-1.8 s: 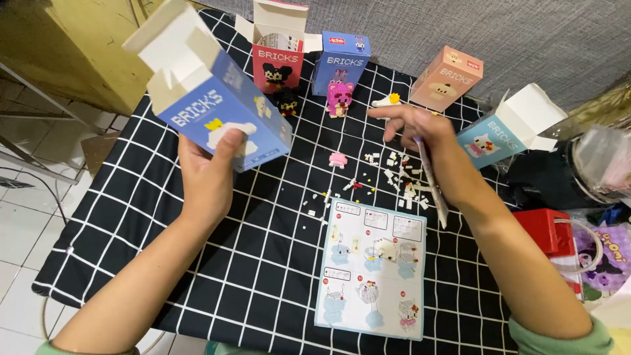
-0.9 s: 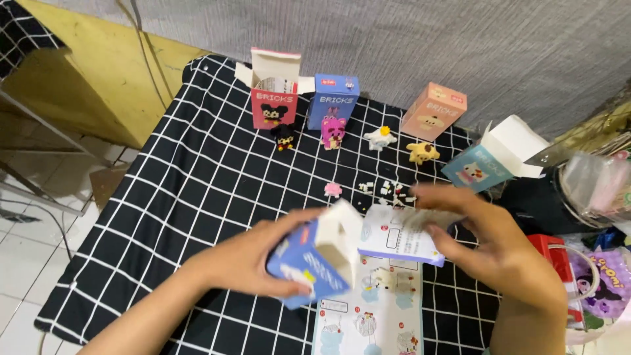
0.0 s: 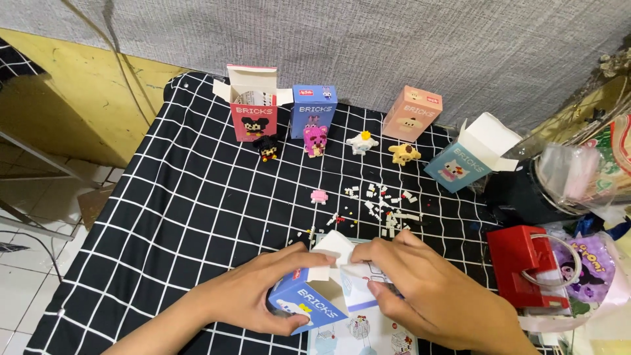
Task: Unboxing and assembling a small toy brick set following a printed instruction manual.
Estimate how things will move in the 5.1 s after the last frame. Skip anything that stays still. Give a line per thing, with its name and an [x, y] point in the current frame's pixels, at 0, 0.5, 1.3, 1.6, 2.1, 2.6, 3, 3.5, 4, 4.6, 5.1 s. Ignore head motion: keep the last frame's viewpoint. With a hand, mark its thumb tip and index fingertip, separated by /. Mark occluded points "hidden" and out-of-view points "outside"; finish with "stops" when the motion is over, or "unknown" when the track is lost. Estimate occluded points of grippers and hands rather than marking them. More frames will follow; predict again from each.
blue BRICKS box with white puppy picture: [309, 296] [302, 298] [317, 283] [316, 279] [317, 272] [310, 261] [254, 197] [219, 170] [210, 164] [208, 164] [213, 167]
folded purple-edged instruction leaflet: [363, 286] [349, 274] [328, 273] [332, 273] [335, 269] [314, 257] [247, 194] [215, 169] [208, 167] [209, 166] [214, 169]
small bunch of loose mini bricks: [315, 229] [315, 229] [315, 229] [315, 229] [315, 229] [315, 229] [315, 229] [315, 229] [299, 244] hidden hidden
left hand: [306, 324]/[333, 264] [298, 303]/[319, 255] [304, 312]/[303, 260] [304, 310]/[305, 253] [307, 307]/[307, 256] [302, 297]/[295, 238] [249, 227]/[220, 185] [226, 192]/[184, 145] [215, 188]/[179, 148] [216, 188]/[178, 153] [219, 191]/[183, 152]
right hand: [371, 284]/[353, 266] [357, 289]/[335, 242] [357, 285]/[329, 262] [368, 283]/[326, 265] [370, 276]/[345, 250] [325, 275]/[327, 235] [379, 273]/[363, 265] [312, 272]/[306, 262] [299, 254]/[291, 239] [302, 242]/[295, 239] [312, 249]/[306, 241]

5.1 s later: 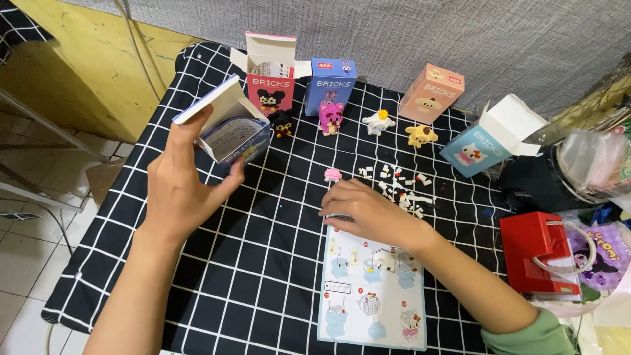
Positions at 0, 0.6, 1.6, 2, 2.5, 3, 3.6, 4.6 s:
blue BRICKS box with white puppy picture: [232, 133] [292, 189] [298, 217] [307, 218] [305, 221] [365, 157] [384, 79] [398, 77]
folded purple-edged instruction leaflet: [233, 136] [290, 187] [310, 190] hidden hidden hidden hidden hidden
blue BRICKS box with rabbit picture: [330, 85] [330, 85] [330, 85] [330, 85] [330, 85] [330, 85] [330, 85] [372, 57]
left hand: [236, 160]/[203, 115] [284, 225]/[251, 147] [287, 217]/[286, 186] [296, 217]/[276, 172] [297, 217]/[292, 181] [286, 209]/[279, 152] [280, 195]/[278, 154] [283, 192]/[280, 156]
right hand: [325, 224]/[319, 216] [343, 201]/[337, 134] [333, 211]/[351, 126] [335, 190]/[321, 175] [331, 200]/[325, 195] [396, 169]/[382, 141] [393, 73]/[390, 63] [386, 59]/[376, 34]

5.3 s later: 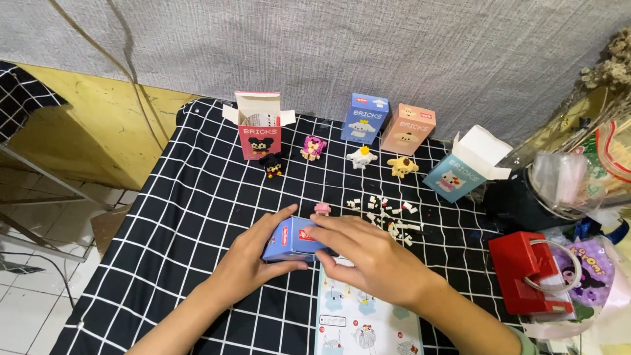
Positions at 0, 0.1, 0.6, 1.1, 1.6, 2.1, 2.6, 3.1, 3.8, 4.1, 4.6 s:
blue BRICKS box with rabbit picture: [293, 241] [293, 242] [299, 248] [307, 286] [303, 294] [305, 292] [294, 255] [289, 257] [308, 223] [347, 102] [314, 109]
left hand: [304, 271]/[295, 209] [304, 271]/[297, 211] [309, 282]/[303, 225] [305, 292]/[305, 261] [304, 288]/[304, 266] [302, 292]/[302, 263] [310, 288]/[291, 217] [306, 287]/[294, 220] [320, 263]/[319, 221] [302, 157]/[325, 141] [306, 166]/[318, 142]
right hand: [318, 257]/[307, 229] [319, 255]/[306, 229] [332, 253]/[311, 242] [332, 296]/[321, 271] [330, 301]/[315, 272] [318, 326]/[308, 272] [320, 247]/[297, 214] [298, 280]/[279, 237] [318, 241]/[306, 215] [350, 94]/[346, 65] [314, 109]/[320, 92]

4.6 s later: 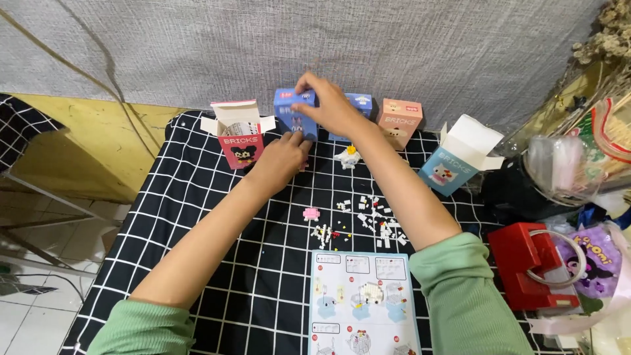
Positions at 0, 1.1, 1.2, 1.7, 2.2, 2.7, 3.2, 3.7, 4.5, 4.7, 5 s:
magenta brick bear figure: [302, 164] hidden hidden [310, 157] [312, 156] [306, 150] stops
partly built white brick head: [371, 294] [371, 294] [371, 294] [371, 294] [371, 294] [378, 289] [385, 284] [390, 295] stops
left hand: [296, 169]/[306, 145] [305, 161]/[307, 151] [306, 160]/[306, 151] [303, 158]/[306, 147] [307, 163]/[308, 148] [309, 232]/[320, 211] [312, 228]/[320, 210] outside/[371, 304] [344, 309]/[371, 304] stops
right hand: [295, 112]/[298, 95] [344, 180]/[335, 178] [353, 210]/[339, 208] [354, 248]/[347, 245] [371, 251]/[363, 248] [382, 302]/[364, 288] [388, 303]/[383, 288] [416, 243]/[409, 231] [422, 239]/[411, 229] [410, 236]/[387, 222] [397, 241]/[392, 231]

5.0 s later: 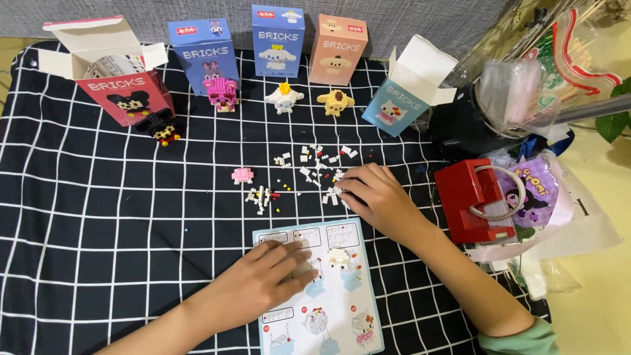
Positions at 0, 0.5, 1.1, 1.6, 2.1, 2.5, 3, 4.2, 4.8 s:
partly built white brick head: [338, 257] [338, 257] [338, 257] [338, 257] [338, 257] [338, 257] [338, 257] [328, 276] [314, 308]
tiny yellow brick: hidden hidden hidden hidden hidden hidden hidden [361, 281] [327, 313]
left hand: [293, 281]/[312, 272] [291, 279]/[316, 272] [294, 279]/[314, 269] [300, 281]/[310, 258] [294, 276]/[308, 257] [297, 278]/[307, 258] [298, 276]/[305, 257] [330, 289]/[338, 271] [317, 335]/[311, 305]
right hand: [342, 197]/[337, 186] [336, 199]/[337, 191] [333, 177]/[325, 165] [326, 182]/[322, 178] [357, 152]/[346, 144] [318, 150]/[305, 146] [314, 161]/[314, 159] [362, 285]/[363, 281] [327, 325]/[330, 326]

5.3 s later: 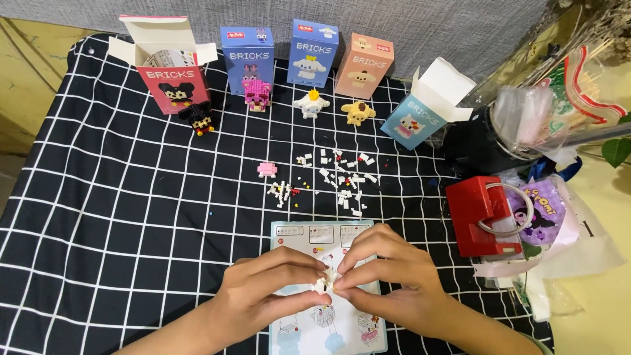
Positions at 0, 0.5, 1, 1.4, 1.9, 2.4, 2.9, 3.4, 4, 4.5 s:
left hand: [328, 307]/[323, 280] [327, 305]/[321, 279] [324, 306]/[319, 282] [324, 311]/[320, 287] [325, 312]/[320, 287] [325, 310]/[318, 286] [319, 304]/[315, 282] [318, 303]/[312, 279] [323, 309]/[313, 281] [316, 298]/[306, 281]
right hand: [338, 292]/[336, 288] [335, 291]/[334, 286] [332, 292]/[333, 289] [333, 304]/[339, 301] [332, 301]/[343, 300] [338, 302]/[338, 295] [333, 298]/[330, 295] [335, 297]/[320, 298] [338, 300]/[333, 293] [336, 295]/[320, 293]

